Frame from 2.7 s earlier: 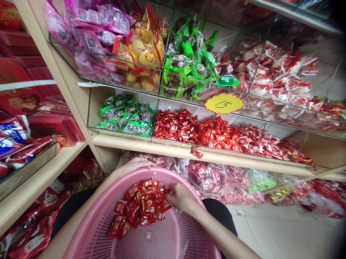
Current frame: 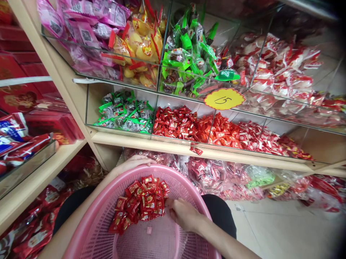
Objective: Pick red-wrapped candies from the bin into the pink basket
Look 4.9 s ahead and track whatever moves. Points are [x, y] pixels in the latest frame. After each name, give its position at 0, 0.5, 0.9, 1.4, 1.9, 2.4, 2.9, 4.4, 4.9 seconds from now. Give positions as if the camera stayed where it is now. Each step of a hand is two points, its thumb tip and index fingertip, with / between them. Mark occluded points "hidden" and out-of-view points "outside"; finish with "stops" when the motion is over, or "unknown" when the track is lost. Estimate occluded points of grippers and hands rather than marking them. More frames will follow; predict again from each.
pink plastic basket: hidden hidden hidden [148, 204] [147, 207] [145, 214] stops
red-wrapped candy: hidden hidden hidden hidden hidden [197, 137] [169, 181] [164, 184] [164, 184]
right hand: [173, 211]/[169, 214] [177, 215]/[172, 216] [178, 215]/[174, 213] [175, 193]/[172, 195] [199, 136]/[199, 135] [203, 135]/[201, 134] [177, 180]/[178, 184] [189, 135]/[191, 137] [186, 139]/[187, 131]

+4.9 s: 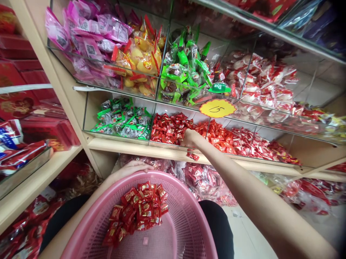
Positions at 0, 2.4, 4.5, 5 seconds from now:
red-wrapped candy: [183, 141] [168, 207] [169, 214] hidden
red-wrapped candy: hidden hidden [189, 141] [170, 213]
right hand: [183, 145]/[184, 137] [180, 211]/[171, 205] [190, 140]/[188, 140] [176, 216]/[178, 211]

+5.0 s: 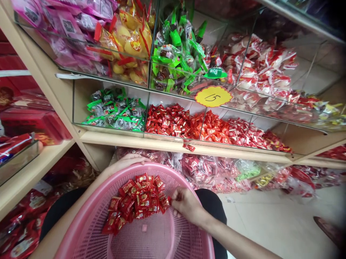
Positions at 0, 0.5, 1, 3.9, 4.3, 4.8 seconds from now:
pink plastic basket: hidden hidden [137, 217] hidden hidden [146, 184]
right hand: [172, 204]/[174, 200] [169, 204]/[170, 199] [169, 204]/[167, 197] [174, 153]/[175, 162] [172, 155]/[173, 163] [169, 154]/[168, 155]

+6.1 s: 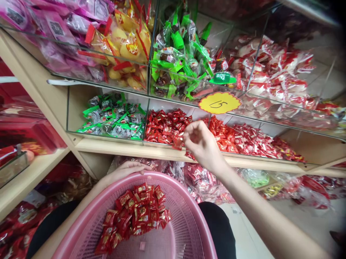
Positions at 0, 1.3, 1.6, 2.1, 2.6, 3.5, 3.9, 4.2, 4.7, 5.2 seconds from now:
pink plastic basket: [136, 227] [136, 231] [136, 231] [136, 231] [136, 231] [136, 227] [139, 217] [138, 223] [136, 226] [135, 233]
red-wrapped candy: [179, 142] [165, 214] [165, 214] [164, 214] [164, 213] [164, 213] [164, 213] [164, 213] [164, 213] hidden
red-wrapped candy: hidden hidden hidden hidden hidden hidden hidden hidden [187, 125] [167, 210]
right hand: [187, 142]/[186, 135] [170, 213]/[174, 212] [169, 212]/[172, 211] [167, 218]/[168, 211] [170, 231]/[168, 219] [160, 250]/[153, 242] [188, 129]/[186, 128] [190, 123]/[186, 122] [191, 126]/[189, 124] [174, 208]/[176, 210]

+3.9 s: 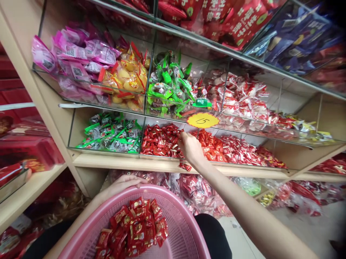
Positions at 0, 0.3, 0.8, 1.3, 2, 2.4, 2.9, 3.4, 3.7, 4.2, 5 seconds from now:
pink plastic basket: [136, 234] [135, 240] [132, 243] [132, 251] [131, 251] [131, 251] [133, 244] [134, 239] [133, 244] [131, 252] [130, 255]
red-wrapped candy: hidden hidden [180, 138] [164, 223] [158, 228] [159, 228] [159, 228] hidden hidden hidden hidden
red-wrapped candy: hidden hidden hidden hidden hidden hidden hidden hidden [163, 134] [167, 152] [159, 228]
right hand: [181, 143]/[179, 141] [183, 137]/[179, 136] [183, 139]/[182, 138] [171, 221]/[173, 223] [161, 226]/[165, 227] [164, 225]/[166, 225] [179, 152]/[177, 150] [165, 141]/[162, 136] [165, 138]/[162, 134] [175, 150]/[177, 145] [165, 223]/[171, 219]

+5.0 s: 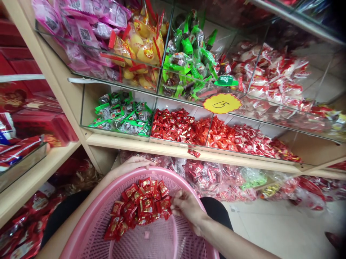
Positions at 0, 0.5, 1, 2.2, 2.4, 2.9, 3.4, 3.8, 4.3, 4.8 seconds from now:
red-wrapped candy: hidden hidden hidden hidden [182, 129] [171, 155] [158, 187] stops
right hand: [172, 200]/[177, 198] [169, 200]/[175, 199] [171, 201]/[176, 200] [180, 138]/[180, 131] [182, 137]/[182, 131] [178, 159]/[183, 156] [160, 188]/[171, 188] [161, 185]/[170, 188] [190, 134]/[187, 131] [188, 135]/[182, 134]

